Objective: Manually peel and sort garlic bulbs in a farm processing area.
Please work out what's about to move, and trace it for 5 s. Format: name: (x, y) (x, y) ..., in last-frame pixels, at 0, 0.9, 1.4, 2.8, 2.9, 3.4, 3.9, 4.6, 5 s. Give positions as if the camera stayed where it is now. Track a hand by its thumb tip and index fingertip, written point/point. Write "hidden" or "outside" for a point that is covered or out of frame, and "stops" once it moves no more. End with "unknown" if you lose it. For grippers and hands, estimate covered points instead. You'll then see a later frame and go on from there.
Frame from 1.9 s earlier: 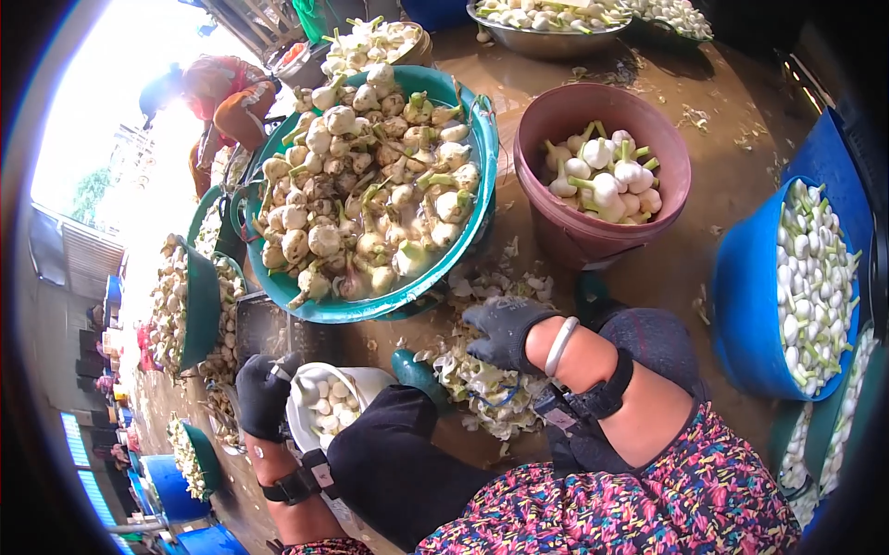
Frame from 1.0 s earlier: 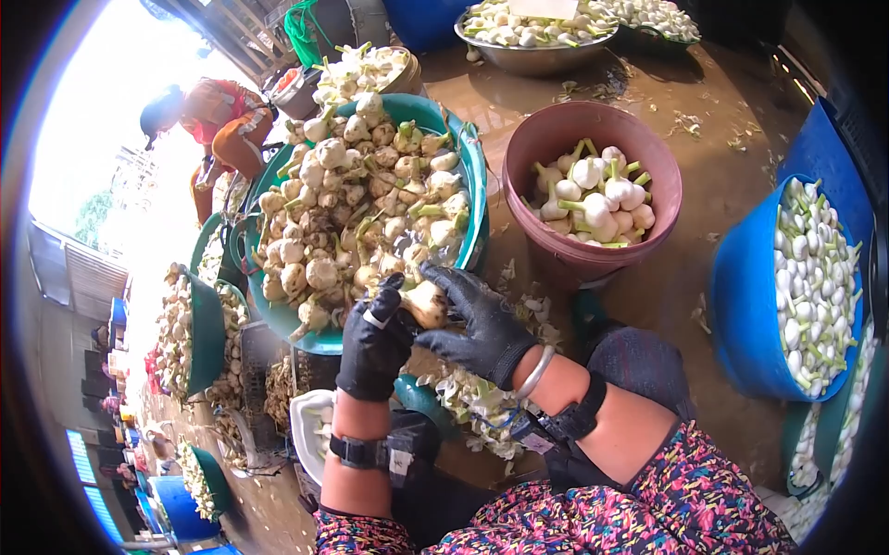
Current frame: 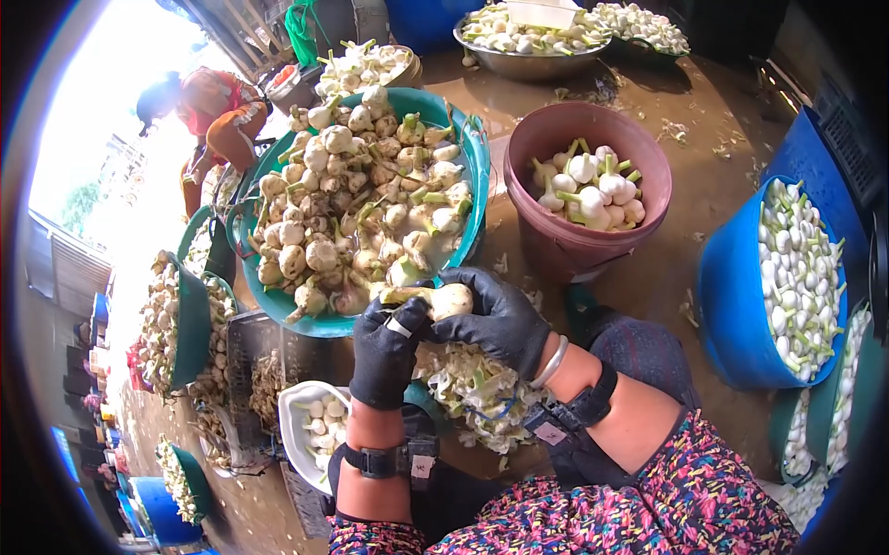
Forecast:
garlic bulb with green stem: (449, 301) (477, 351) (467, 299) (466, 308) (463, 311) (459, 369) (470, 307) (441, 289) (442, 296)
left hand: (417, 305)/(426, 296) (437, 328)/(436, 312) (442, 330)/(426, 280) (456, 341)/(443, 296) (448, 342)/(443, 309) (417, 325)/(420, 317) (466, 337)/(439, 286) (435, 321)/(424, 301) (443, 328)/(435, 311)
right hand: (441, 324)/(438, 282) (470, 327)/(445, 342) (481, 283)/(454, 283) (472, 321)/(444, 307) (466, 327)/(444, 305) (457, 373)/(447, 375) (464, 292)/(460, 306) (459, 303)/(469, 289) (471, 296)/(472, 285)

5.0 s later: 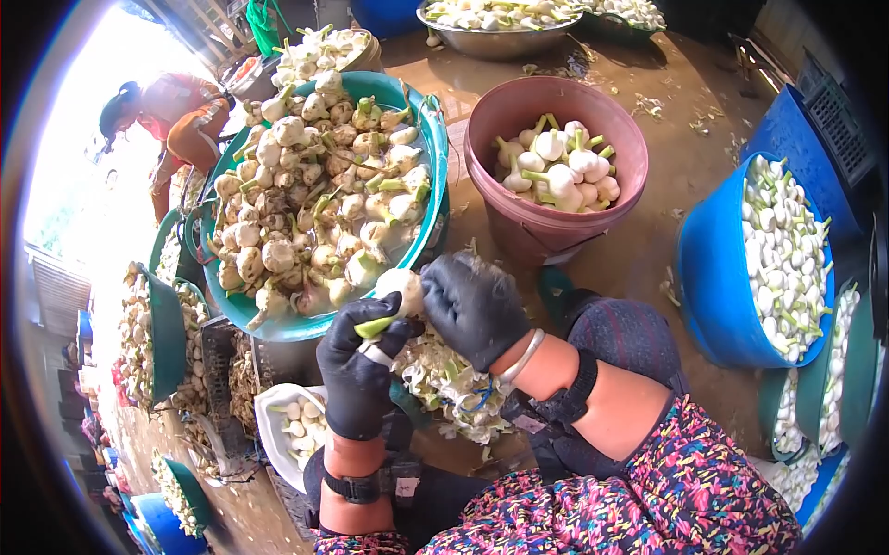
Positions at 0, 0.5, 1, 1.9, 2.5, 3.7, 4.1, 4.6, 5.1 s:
garlic bulb with green stem: (399, 291) (419, 290) (416, 305) (562, 186) stops
large garlic bulb with short stem: (363, 269) (363, 269) (363, 269) (352, 271) (396, 301) (416, 332) (416, 301) (408, 319) (418, 296)
left hand: (401, 327)/(391, 309) (392, 320)/(392, 297) (324, 317)/(335, 304) (344, 269)/(341, 257) (368, 317)/(370, 297) (389, 333)/(387, 318) (377, 329)/(367, 286) (387, 337)/(382, 317) (431, 357)/(426, 344)
right hand: (430, 289)/(430, 277) (416, 312)/(407, 269) (433, 304)/(397, 287) (435, 261)/(428, 257) (395, 320)/(387, 275) (408, 292)/(391, 315) (424, 271)/(403, 271) (421, 346)/(387, 294) (423, 312)/(414, 251)

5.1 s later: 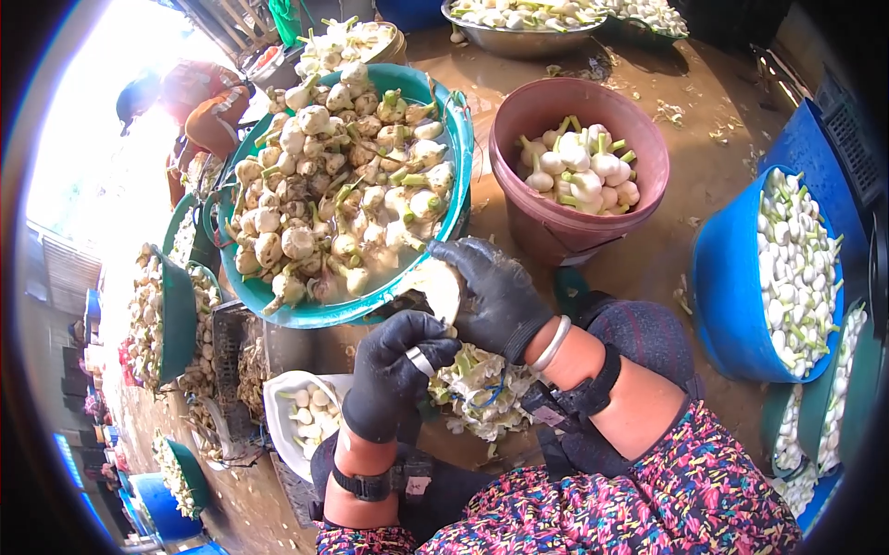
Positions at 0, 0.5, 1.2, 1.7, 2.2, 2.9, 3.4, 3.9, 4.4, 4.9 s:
large garlic bulb with short stem: (439, 289) (424, 293) (419, 286) (408, 291) (421, 324) (409, 291) (425, 314) (383, 307) (614, 199) (614, 199)
left hand: (449, 350)/(444, 337) (395, 322)/(394, 293) (397, 322)/(382, 279) (425, 317)/(388, 262) (434, 357)/(419, 288) (404, 318)/(403, 266) (442, 352)/(406, 264) (343, 312)/(374, 267) (388, 239)/(413, 218) (396, 292)/(398, 277)
right hand: (441, 305)/(436, 244) (433, 286)/(420, 269) (439, 300)/(428, 271) (440, 301)/(437, 274) (449, 303)/(451, 292) (433, 303)/(446, 297) (446, 277)/(434, 267) (477, 254)/(472, 245) (461, 356)/(456, 327) (414, 322)/(424, 239)

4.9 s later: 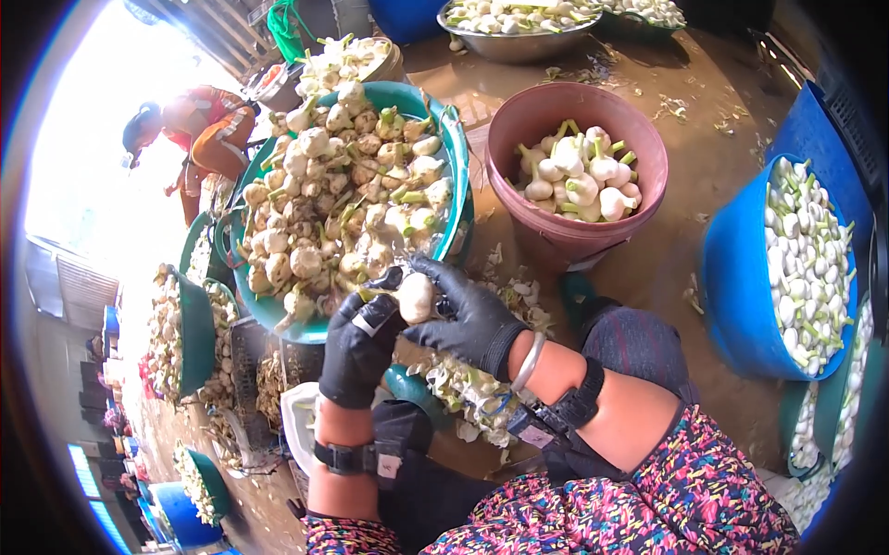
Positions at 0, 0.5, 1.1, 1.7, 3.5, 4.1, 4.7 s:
garlic bulb with green stem: (414, 297) (416, 309) (434, 328) (428, 309) (426, 312) (436, 326) (435, 318)
left hand: (395, 310)/(395, 296) (385, 314)/(394, 306) (401, 331)/(404, 310) (392, 321)/(398, 300) (393, 322)/(401, 303) (393, 333)/(394, 312) (404, 337)/(408, 319)
right hand: (412, 339)/(418, 259) (414, 326)/(410, 283) (432, 292)/(406, 312) (429, 299)/(414, 288) (422, 315)/(412, 286) (441, 296)/(416, 313) (435, 322)/(432, 298)

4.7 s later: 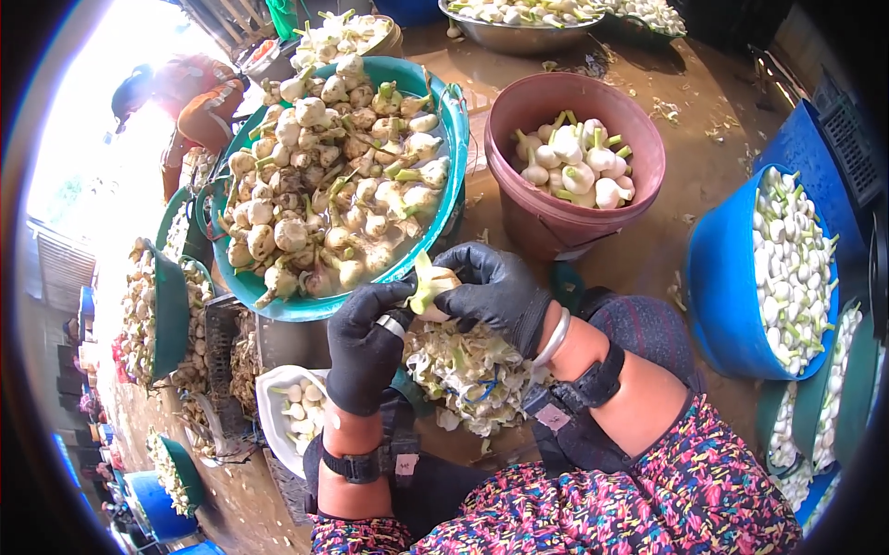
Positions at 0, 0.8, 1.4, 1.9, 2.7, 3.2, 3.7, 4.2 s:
garlic bulb with green stem: (436, 291) (442, 298) (449, 306) (442, 287) (442, 297) (425, 296) (445, 280) (418, 287)
left hand: (400, 311)/(406, 292) (408, 320)/(409, 298) (420, 336)/(435, 313) (414, 328)/(407, 262) (455, 313)/(440, 268) (402, 316)/(404, 257) (428, 297)/(419, 253) (390, 289)/(403, 256)
right hand: (438, 295)/(434, 270) (450, 310)/(427, 272) (453, 309)/(439, 283) (463, 289)/(446, 257) (466, 292)/(466, 284) (451, 318)/(461, 310) (457, 301)/(442, 266) (437, 294)/(433, 261)

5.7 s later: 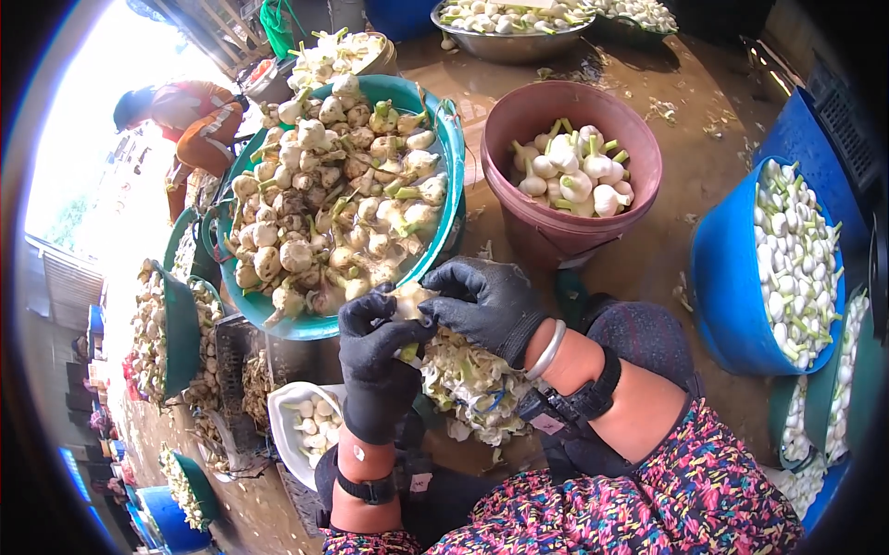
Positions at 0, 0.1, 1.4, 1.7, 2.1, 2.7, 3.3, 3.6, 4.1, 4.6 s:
garlic bulb with thin green stem: (410, 304) (412, 304) (408, 303) (415, 323) (448, 328) (423, 302) (391, 308) (279, 415) hidden hidden
left hand: (424, 334)/(422, 331) (428, 346)/(430, 334) (370, 322)/(358, 295) (380, 321)/(372, 278) (419, 342)/(418, 301) (385, 310)/(377, 283) (347, 311)/(353, 295) (257, 384)/(255, 382) (418, 230)/(406, 218) (380, 304)/(393, 282)
right hand: (431, 305)/(433, 293) (434, 305)/(438, 294) (442, 329)/(455, 331) (443, 329)/(419, 288) (457, 353)/(451, 330) (453, 324)/(455, 301) (448, 359)/(446, 344) (458, 288)/(467, 292) (460, 304)/(457, 278) (416, 338)/(408, 263)

